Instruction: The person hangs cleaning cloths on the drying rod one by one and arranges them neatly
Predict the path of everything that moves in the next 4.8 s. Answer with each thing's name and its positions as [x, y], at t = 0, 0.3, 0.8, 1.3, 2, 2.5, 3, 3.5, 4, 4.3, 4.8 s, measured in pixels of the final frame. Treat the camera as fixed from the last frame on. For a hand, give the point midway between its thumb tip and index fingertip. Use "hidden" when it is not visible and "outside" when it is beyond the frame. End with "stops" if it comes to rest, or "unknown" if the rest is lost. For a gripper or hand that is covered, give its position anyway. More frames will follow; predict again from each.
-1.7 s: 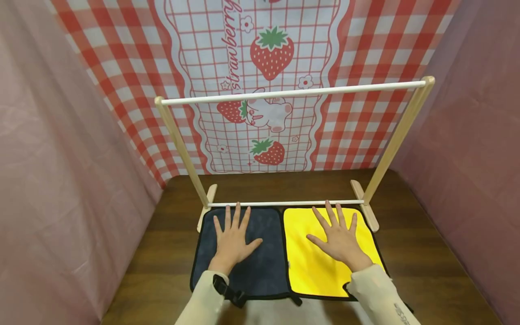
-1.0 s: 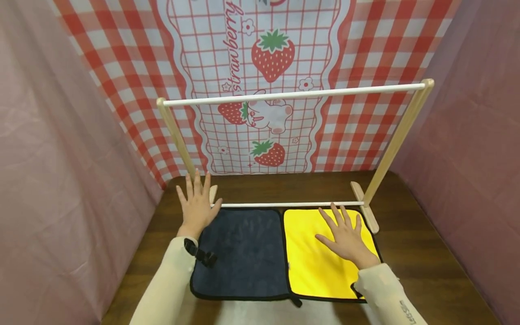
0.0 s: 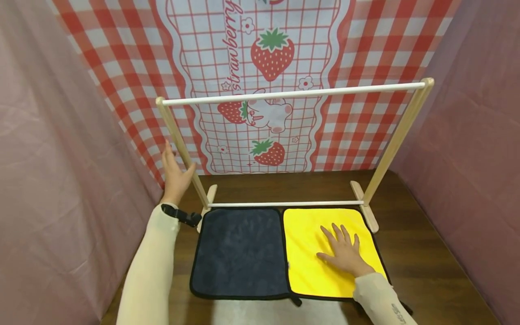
yellow cleaning cloth: [331, 253] [331, 253] [331, 253] [333, 250] [337, 242] [339, 243] [340, 244] [341, 247] [339, 244] [337, 236] [337, 220]
right hand: [323, 239] [322, 242] [321, 241] [322, 237] [333, 231] [333, 230] [327, 233] [329, 236] [330, 231] [329, 223] [329, 210]

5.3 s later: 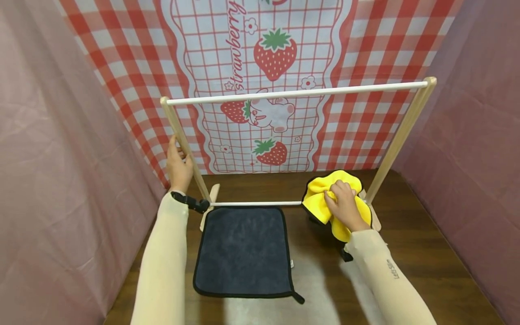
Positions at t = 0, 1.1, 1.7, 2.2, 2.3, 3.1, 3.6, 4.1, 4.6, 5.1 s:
yellow cleaning cloth: [337, 204] [341, 161] [344, 139] [347, 119] [349, 113] [352, 86] [356, 98] [360, 106] stops
left hand: [188, 145] [188, 145] [188, 145] [188, 145] [188, 145] [188, 145] [188, 145] [188, 145] [226, 132] [300, 120]
right hand: [332, 196] [339, 155] [342, 133] [347, 111] [349, 104] [349, 67] [347, 73] [344, 82] stops

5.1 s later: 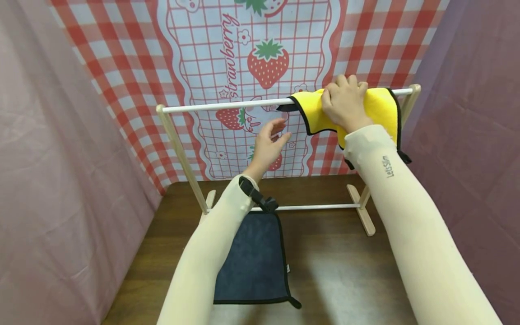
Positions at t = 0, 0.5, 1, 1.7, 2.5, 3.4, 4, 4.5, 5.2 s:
left hand: [292, 126] [307, 117] [312, 116] [311, 113] [309, 113] [298, 104] [285, 108] [285, 110] [290, 113]
right hand: [332, 91] [328, 82] [331, 87] [352, 70] [399, 105] [416, 99] [413, 104] stops

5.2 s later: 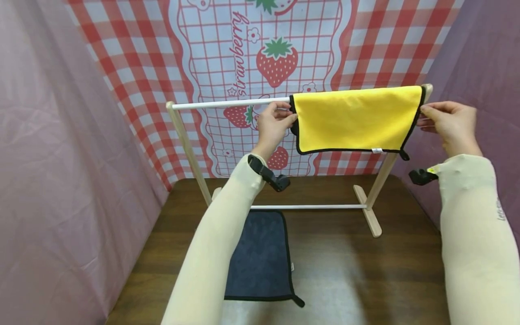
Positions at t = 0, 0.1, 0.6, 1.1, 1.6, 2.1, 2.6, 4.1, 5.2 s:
dark gray cleaning cloth: [252, 255] [252, 255] [252, 255] [252, 255] [252, 255] [252, 255] [252, 255] [252, 255] [250, 234]
left hand: [298, 112] [298, 113] [287, 118] [270, 136] [250, 156] [227, 169] [206, 177] [194, 151] [194, 151]
right hand: [423, 104] [424, 103] [419, 107] [394, 129] [368, 157] [342, 183] [315, 220] unknown

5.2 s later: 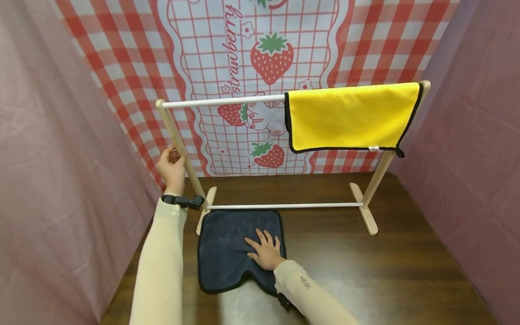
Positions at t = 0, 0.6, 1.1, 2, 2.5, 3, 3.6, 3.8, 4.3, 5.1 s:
dark gray cleaning cloth: [241, 246] [246, 248] [247, 253] [251, 257] [251, 252] [257, 238] [259, 216] [258, 207] [257, 189] [253, 161]
right hand: [252, 245] [266, 244] [264, 250] [263, 255] [261, 248] [262, 233] [264, 212] [264, 205] [264, 187] [259, 157]

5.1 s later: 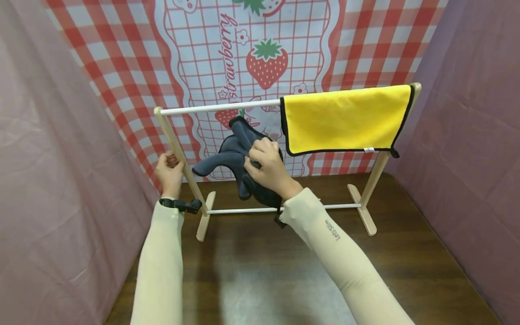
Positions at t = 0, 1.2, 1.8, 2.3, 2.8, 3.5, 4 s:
dark gray cleaning cloth: [249, 163] [237, 100] [237, 117] [234, 120] [234, 120] [235, 120] [236, 124]
left hand: [186, 157] [186, 157] [185, 158] [185, 159] [183, 148] [209, 132] [208, 131]
right hand: [256, 160] [245, 95] [244, 98] [243, 102] [242, 104] [240, 106] [242, 110]

